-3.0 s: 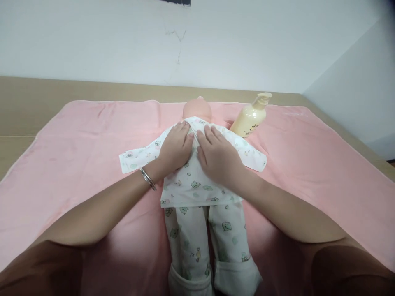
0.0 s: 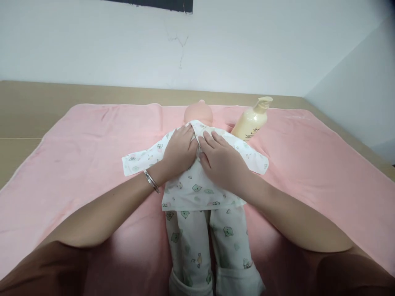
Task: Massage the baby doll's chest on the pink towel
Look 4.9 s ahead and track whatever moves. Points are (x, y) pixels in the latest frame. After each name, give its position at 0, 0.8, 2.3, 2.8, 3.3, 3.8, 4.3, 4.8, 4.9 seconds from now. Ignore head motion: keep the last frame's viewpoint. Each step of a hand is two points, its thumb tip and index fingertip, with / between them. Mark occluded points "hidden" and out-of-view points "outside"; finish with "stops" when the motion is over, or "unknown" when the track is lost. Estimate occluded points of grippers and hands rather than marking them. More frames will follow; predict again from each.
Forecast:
left hand: (196, 139)/(200, 134) (199, 142)/(197, 130) (196, 153)/(200, 136) (193, 154)/(198, 136) (194, 154)/(199, 137) (238, 128)/(239, 128) (245, 84)/(257, 90) (226, 106)/(232, 103) (225, 115)/(236, 113)
right hand: (205, 151)/(200, 137) (178, 193)/(169, 189) (207, 138)/(206, 118) (205, 142)/(199, 127) (201, 146)/(198, 131) (268, 99)/(264, 78) (251, 102)/(252, 93) (253, 95)/(248, 103) (250, 97)/(248, 102)

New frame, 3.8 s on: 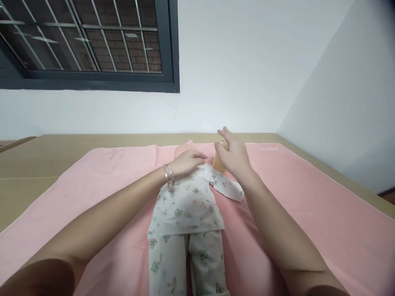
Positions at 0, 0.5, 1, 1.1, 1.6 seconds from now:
left hand: (205, 161)/(208, 162) (210, 133)/(220, 135) (192, 149)/(197, 147) (188, 155)/(196, 153) (198, 166)/(206, 163)
right hand: (218, 143)/(217, 131) (216, 143)/(219, 137) (216, 139)/(218, 143) (215, 140)/(218, 142) (214, 148)/(219, 139)

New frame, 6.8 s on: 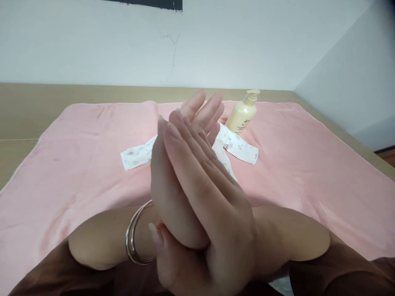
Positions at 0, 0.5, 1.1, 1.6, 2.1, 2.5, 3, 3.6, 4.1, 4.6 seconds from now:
right hand: (166, 222)/(155, 138) (212, 152)/(212, 70) (147, 241)/(150, 148) (190, 138)/(183, 129) (193, 142)/(190, 129) (194, 141)/(193, 129) (194, 145)/(189, 130) (197, 140)/(198, 124) stops

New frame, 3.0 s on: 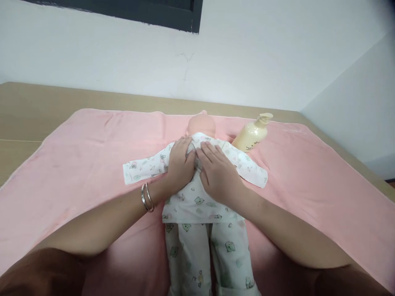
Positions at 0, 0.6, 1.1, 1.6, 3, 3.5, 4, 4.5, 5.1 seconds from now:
left hand: (192, 151)/(192, 138) (192, 145)/(195, 138) (195, 148)/(196, 140) (195, 151)/(195, 138) (196, 149)/(196, 147) (198, 152)/(196, 142) (196, 150)/(196, 140) (195, 153)/(197, 142) (194, 152)/(193, 141)
right hand: (202, 165)/(198, 148) (207, 159)/(208, 142) (207, 155)/(208, 141) (206, 158)/(210, 142) (207, 156)/(209, 140) (207, 153)/(209, 139) (204, 157)/(208, 141) (213, 147)/(212, 124) (206, 153)/(203, 137)

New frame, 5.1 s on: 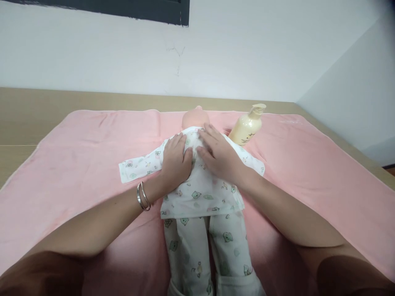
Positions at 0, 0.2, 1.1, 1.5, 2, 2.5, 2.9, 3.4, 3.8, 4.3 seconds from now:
left hand: (189, 148)/(188, 137) (189, 148)/(189, 137) (190, 148)/(190, 136) (189, 144)/(190, 134) (223, 93)/(228, 101) (234, 100)/(244, 99) (234, 118)/(239, 111) (167, 84)/(200, 64) (130, 82)/(197, 52) (106, 68)/(174, 54)
right hand: (201, 147)/(198, 132) (204, 145)/(198, 126) (197, 148)/(195, 134) (196, 159)/(198, 139) (269, 100)/(262, 78) (248, 104)/(246, 99) (252, 104)/(244, 113) (240, 111)/(238, 115) (236, 114)/(239, 110) (234, 116)/(236, 108)

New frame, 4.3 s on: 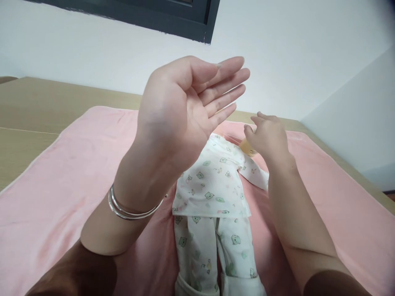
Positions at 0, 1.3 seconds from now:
left hand: (166, 79)/(217, 73) (234, 111)/(230, 109)
right hand: (248, 127)/(249, 120) (236, 169)/(223, 117)

